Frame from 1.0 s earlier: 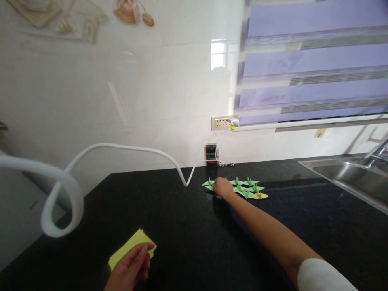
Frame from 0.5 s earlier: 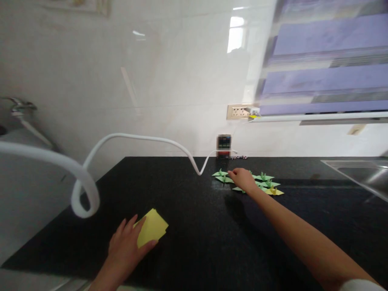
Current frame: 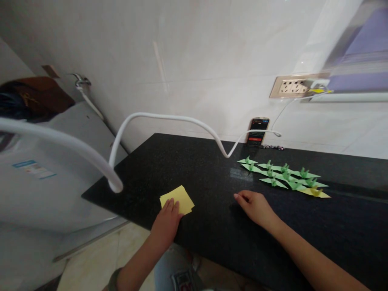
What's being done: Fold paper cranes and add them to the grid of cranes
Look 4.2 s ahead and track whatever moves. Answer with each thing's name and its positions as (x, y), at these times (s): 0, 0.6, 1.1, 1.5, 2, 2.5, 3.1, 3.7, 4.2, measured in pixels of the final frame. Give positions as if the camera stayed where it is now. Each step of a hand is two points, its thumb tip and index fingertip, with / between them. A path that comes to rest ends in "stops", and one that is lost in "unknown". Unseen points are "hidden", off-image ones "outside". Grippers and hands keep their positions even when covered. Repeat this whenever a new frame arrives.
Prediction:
yellow paper sheet: (176, 200) (186, 213) (191, 206) (199, 195) (199, 198) (142, 193) (194, 193) (215, 184) (260, 174)
yellow paper sheet: hidden hidden hidden hidden (215, 204) (188, 188) (187, 185) stops
yellow paper sheet: hidden hidden hidden hidden hidden hidden (177, 184) (173, 191) (168, 190)
left hand: (181, 214)/(179, 203) (188, 225)/(183, 212) (184, 207)/(187, 205) (189, 200)/(189, 201) (186, 200)/(186, 203) (139, 202)/(140, 202) (182, 191)/(182, 196) (170, 183)/(166, 186) (233, 165)/(234, 167)
right hand: (236, 196)/(238, 205) (189, 211)/(187, 197) (200, 189)/(200, 194) (214, 189)/(209, 192) (213, 190)/(210, 194) (200, 185)/(199, 187) (209, 185)/(205, 188) (225, 181)/(229, 189) (266, 182)/(262, 181)

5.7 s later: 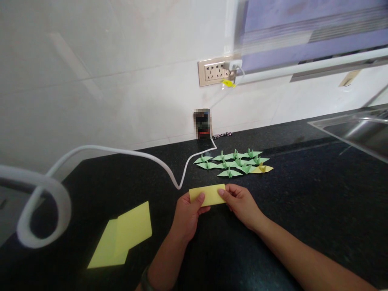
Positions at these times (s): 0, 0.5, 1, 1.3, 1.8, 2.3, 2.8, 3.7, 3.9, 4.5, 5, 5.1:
yellow paper sheet: (208, 196) (208, 196) (208, 195) (211, 206) (216, 203) (208, 197) (215, 200) (214, 205) (209, 200) (215, 207) (221, 176) (210, 183)
left hand: (205, 195)/(206, 191) (204, 194)/(207, 192) (203, 194)/(207, 192) (207, 199)/(207, 199) (211, 200)/(211, 202) (203, 195)/(203, 196) (210, 200)/(201, 183) (207, 202)/(211, 205) (202, 197)/(204, 201) (208, 201)/(211, 206) (192, 188)/(196, 194) (196, 188)/(204, 194)
right hand: (220, 190)/(222, 198) (220, 190)/(224, 199) (221, 189)/(224, 199) (219, 195)/(227, 204) (213, 206)/(212, 201) (216, 199)/(216, 201) (223, 196)/(222, 199) (225, 202)/(221, 206) (231, 189)/(227, 190) (221, 200)/(220, 205) (232, 185)/(229, 183) (227, 197)/(221, 193)

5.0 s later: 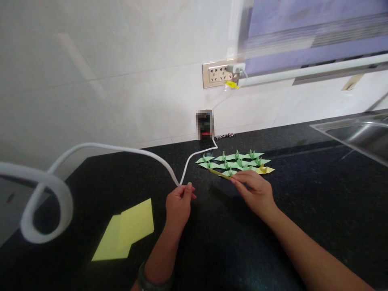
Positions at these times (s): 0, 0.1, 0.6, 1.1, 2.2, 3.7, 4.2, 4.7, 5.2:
yellow paper sheet: (222, 175) (212, 182) (208, 201) (215, 197) (217, 200) (221, 194) (218, 205) (212, 195) (211, 193)
left hand: (194, 186)/(198, 192) (198, 187)/(205, 193) (204, 192)/(211, 192) (211, 196)/(218, 194) (216, 199)/(223, 201) (213, 197)/(214, 198) (217, 203)/(214, 213) (211, 197)/(211, 207) (208, 196)/(208, 206)
right hand: (233, 185)/(230, 183) (228, 195)/(222, 192) (220, 215)/(210, 207) (220, 196)/(219, 197) (220, 195)/(221, 198) (227, 186)/(225, 193) (219, 195)/(219, 200) (211, 205)/(210, 208) (212, 203)/(217, 209)

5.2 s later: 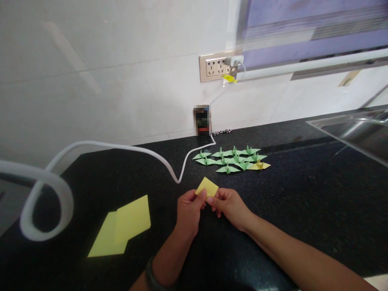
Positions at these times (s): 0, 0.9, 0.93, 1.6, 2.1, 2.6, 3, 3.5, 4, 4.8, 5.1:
yellow paper sheet: (207, 188) (212, 193) (212, 194) (219, 200) (218, 201) (216, 193) (216, 190) (212, 185) (212, 192) (206, 183) (207, 186)
left hand: (204, 192)/(205, 201) (210, 194)/(208, 206) (210, 194)/(208, 206) (216, 204)/(209, 216) (215, 203)/(212, 215) (208, 192)/(215, 193) (210, 194)/(213, 193) (206, 190)/(208, 191) (208, 192)/(211, 190) (208, 191)/(212, 187) (209, 191)/(212, 194)
right hand: (208, 198)/(214, 204) (221, 184)/(219, 194) (221, 183)/(219, 193) (216, 190)/(217, 195) (217, 189)/(215, 191) (220, 187)/(216, 184) (219, 190)/(213, 179) (217, 195)/(208, 186) (220, 195)/(211, 195) (219, 187)/(216, 189) (219, 188)/(217, 191)

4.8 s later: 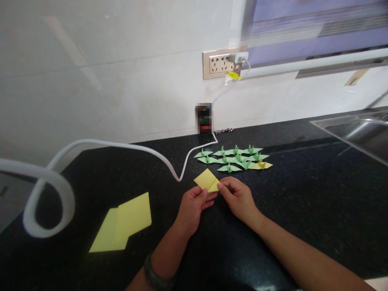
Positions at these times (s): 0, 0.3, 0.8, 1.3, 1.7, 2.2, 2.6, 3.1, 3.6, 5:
yellow paper sheet: (207, 182) (208, 184) (207, 183) (208, 184) (209, 189) (208, 186) (205, 184) (211, 186) (211, 194) (209, 184)
left hand: (209, 190)/(214, 186) (211, 190)/(213, 193) (211, 191)/(214, 198) (212, 192)/(215, 200) (214, 195)/(215, 199) (213, 194)/(215, 195) (208, 190)/(210, 197) (207, 189)/(207, 191) (201, 184)/(206, 181) (207, 187)/(212, 190)
right hand: (221, 186)/(218, 188) (221, 187)/(218, 190) (221, 187)/(220, 191) (218, 186)/(217, 186) (219, 187)/(219, 191) (213, 194)/(213, 196) (230, 174)/(229, 179) (218, 191)/(220, 197) (221, 192)/(213, 187) (222, 187)/(218, 188)

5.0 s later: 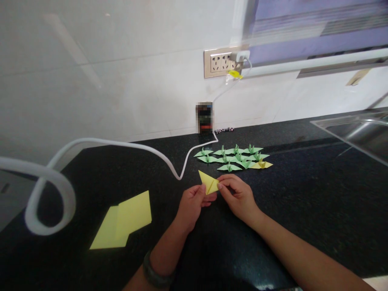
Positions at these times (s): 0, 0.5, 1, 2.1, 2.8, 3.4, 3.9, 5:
yellow paper sheet: (209, 183) (209, 184) (210, 184) (212, 184) (209, 183) (214, 186) (216, 193) (218, 196)
left hand: (207, 185)/(212, 188) (209, 188)/(216, 197) (213, 192)/(217, 198) (214, 193)/(219, 198) (210, 189)/(214, 197) (217, 195)/(218, 200) (212, 191)/(213, 200) (213, 195)/(215, 202)
right hand: (222, 186)/(218, 187) (222, 185)/(218, 187) (223, 185)/(219, 188) (219, 186)/(221, 180) (230, 174)/(228, 179) (220, 189)/(220, 191) (221, 186)/(218, 192) (221, 188)/(216, 189)

